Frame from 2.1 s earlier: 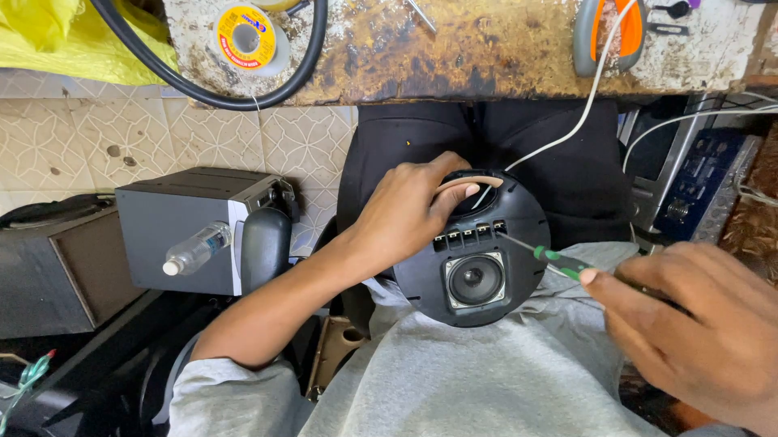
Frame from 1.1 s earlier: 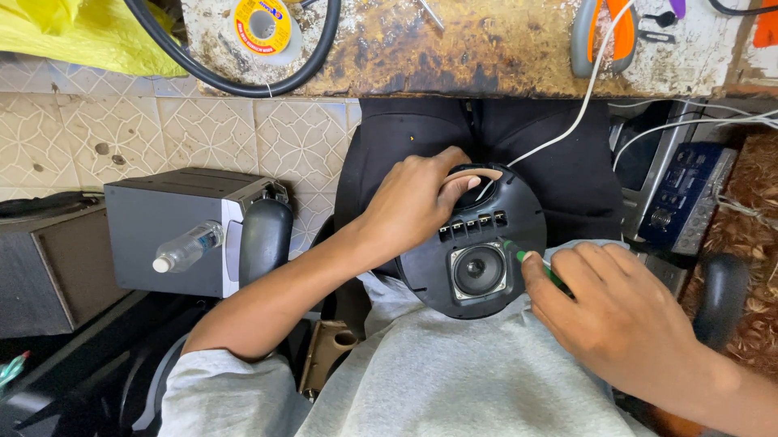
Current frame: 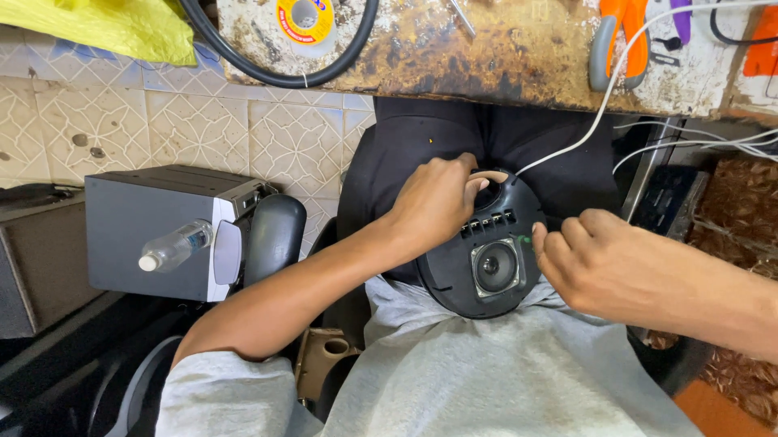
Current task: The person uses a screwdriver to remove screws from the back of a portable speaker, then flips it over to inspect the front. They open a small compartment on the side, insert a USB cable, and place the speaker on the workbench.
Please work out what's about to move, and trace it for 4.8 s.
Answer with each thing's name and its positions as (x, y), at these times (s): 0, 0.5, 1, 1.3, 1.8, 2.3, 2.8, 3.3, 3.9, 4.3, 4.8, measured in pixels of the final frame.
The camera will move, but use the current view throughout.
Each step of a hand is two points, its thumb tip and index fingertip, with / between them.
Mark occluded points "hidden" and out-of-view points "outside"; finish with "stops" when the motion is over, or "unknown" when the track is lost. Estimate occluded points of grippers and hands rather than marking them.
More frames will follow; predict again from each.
green-handled screwdriver: (534, 243) (542, 238) (523, 239) (526, 236) (520, 238) (517, 236) (525, 254) (509, 262) (506, 265) (497, 257) hidden
right hand: (569, 255)/(542, 234) (535, 250)/(570, 254) (540, 250)/(553, 260) (522, 249)/(552, 242) (551, 253)/(551, 258) (518, 240)/(548, 245) (536, 279)/(555, 271) (523, 288)/(539, 290) (523, 294)/(538, 295) (551, 294)/(528, 294) (541, 266)/(509, 265)

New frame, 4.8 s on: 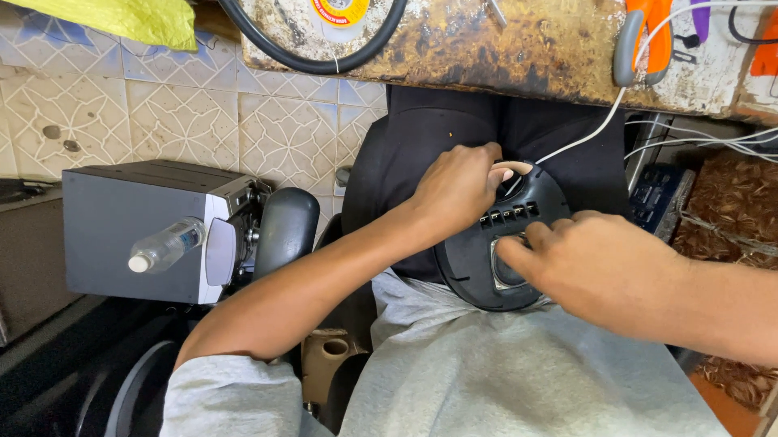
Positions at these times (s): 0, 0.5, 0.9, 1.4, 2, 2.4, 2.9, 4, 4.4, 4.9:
round black portable speaker: (504, 237) (505, 238) (503, 238) (501, 241) (499, 239) (500, 238) (502, 239) (527, 236) stops
green-handled screwdriver: hidden hidden hidden hidden (510, 248) (512, 247) (520, 243) (553, 289) (568, 301) (533, 279)
left hand: (504, 171)/(495, 174) (506, 171)/(492, 175) (504, 171)/(490, 178) (500, 174)/(490, 178) (500, 173)/(491, 177) (491, 174)/(491, 178) (502, 170)/(494, 176) (540, 180)/(545, 177) (546, 180)/(556, 171) (539, 181)/(538, 178)
right hand: (567, 262)/(535, 261) (550, 267)/(536, 266) (521, 265)/(541, 253) (565, 272)/(552, 266) (519, 264)/(541, 261) (516, 255)/(522, 266) (517, 245)/(525, 266) (592, 334)/(559, 290) (576, 325)/(563, 294) (542, 309)/(530, 273)

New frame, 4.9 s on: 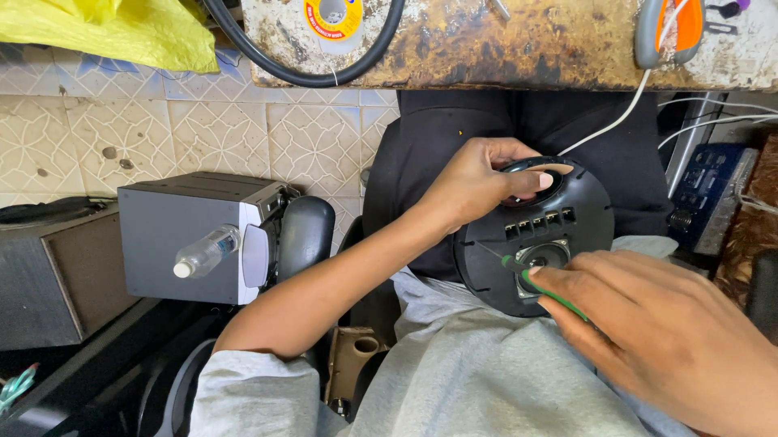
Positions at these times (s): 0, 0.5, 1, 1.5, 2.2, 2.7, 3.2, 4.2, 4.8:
round black portable speaker: (535, 235) (533, 234) (532, 228) (533, 225) (546, 204) (544, 215) (546, 211) (556, 212) (561, 204)
green-handled screwdriver: (539, 284) (503, 263) (485, 263) (481, 254) (514, 259) (506, 266) (522, 270) (497, 263) (592, 248)
left hand: (549, 180)/(549, 176) (550, 175)/(548, 172) (545, 161)/(550, 165) (536, 158)/(535, 162) (522, 152)/(523, 145) (504, 160)/(514, 150) (504, 158)/(506, 146) (515, 161)/(520, 148) (523, 152)/(527, 137)
right hand: (549, 315)/(535, 278) (510, 300)/(526, 291) (513, 301)/(514, 295) (533, 296)/(499, 279) (556, 282)/(527, 247) (553, 290)/(536, 289) (522, 276)/(524, 277) (545, 287)/(532, 292) (553, 317)/(537, 313)

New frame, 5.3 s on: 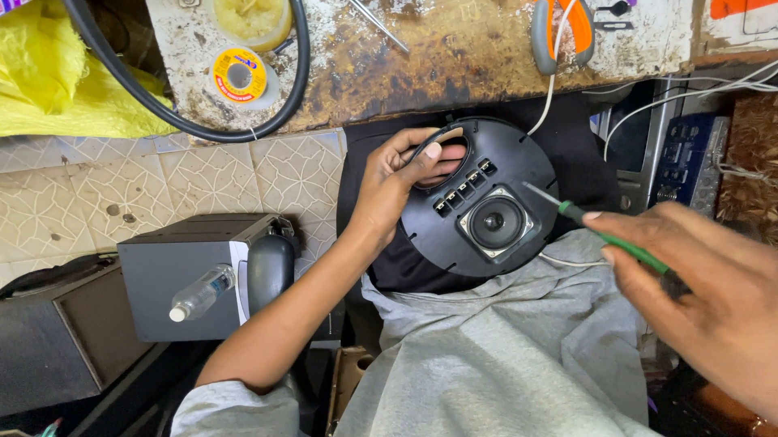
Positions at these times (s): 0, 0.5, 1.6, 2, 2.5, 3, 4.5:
round black portable speaker: (478, 198) (496, 204) (479, 195) (476, 189) (470, 190) (471, 192) (485, 185)
green-handled screwdriver: (596, 226) (620, 219) (551, 145) (554, 159) (541, 151) (540, 145) (496, 279)
left hand: (440, 148)/(452, 131) (458, 153)/(466, 137) (444, 150)/(446, 138) (442, 152)/(443, 139) (437, 153)/(438, 142) (437, 154)/(438, 143) (453, 157)/(455, 142)
right hand: (610, 253)/(585, 216) (635, 231)/(630, 200) (598, 162)/(574, 167) (592, 160)/(575, 165) (547, 157)/(541, 141) (546, 131)/(539, 144) (511, 278)/(470, 218)

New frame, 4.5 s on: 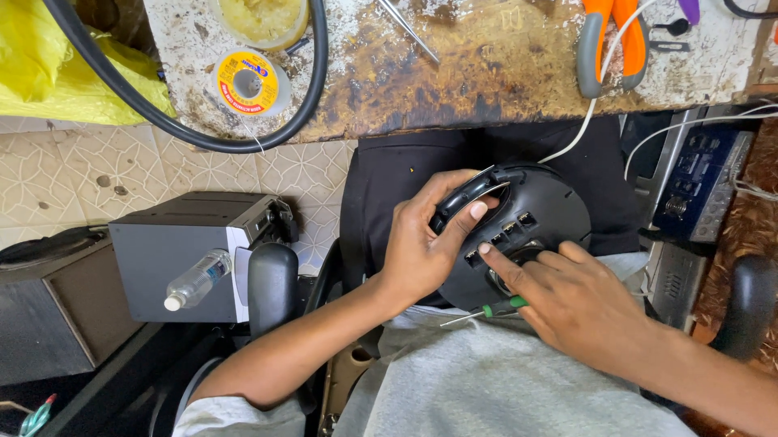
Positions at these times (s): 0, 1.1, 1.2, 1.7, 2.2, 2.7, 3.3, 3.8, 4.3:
round black portable speaker: (513, 235) (510, 236) (508, 233) (514, 239) (574, 285) (567, 263) (572, 235) (575, 239) (576, 241)
green-handled screwdriver: (504, 306) (522, 54) (532, 55) (538, 43) stops
left hand: (482, 203)/(484, 181) (474, 188)/(476, 164) (469, 184)/(471, 160) (466, 184)/(472, 151) (478, 214)/(504, 161) (469, 210)/(477, 174) (456, 215)/(467, 186) (450, 225)/(466, 193) (446, 227)/(464, 201)
right hand: (521, 311)/(487, 250) (550, 91)/(555, 44) (564, 101)/(575, 62) (574, 207)/(572, 140) (557, 198)/(505, 236) (535, 196)/(488, 229) (530, 173)/(502, 192) (536, 178)/(508, 192) (534, 186)/(509, 195)

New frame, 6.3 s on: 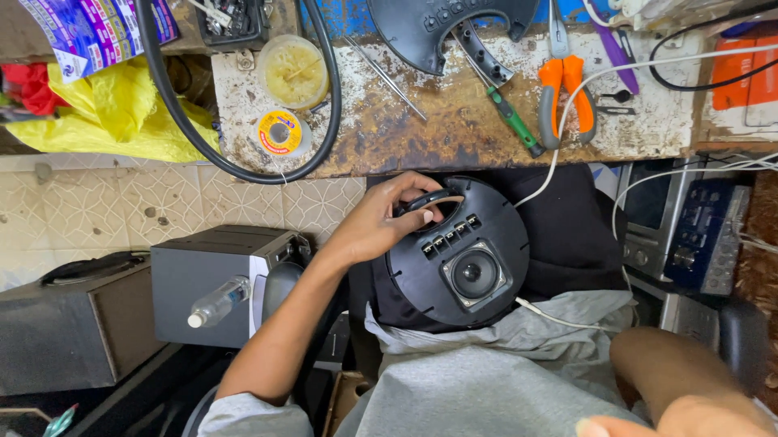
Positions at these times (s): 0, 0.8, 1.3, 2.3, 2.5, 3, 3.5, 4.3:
round black portable speaker: (458, 251) (455, 254) (460, 258) (465, 284) (462, 275) (455, 273) (470, 276) (490, 264)
round dark speaker grille cover: (444, 15) outside outside (505, 292) (483, 271) (478, 271) (491, 276) (495, 267)
left hand: (430, 213)/(443, 187) (425, 209)/(439, 195) (433, 203)/(443, 194) (435, 227)/(442, 215) (434, 221)/(440, 208) (433, 221)/(446, 202) (435, 231)/(454, 211) (454, 240)/(441, 188)

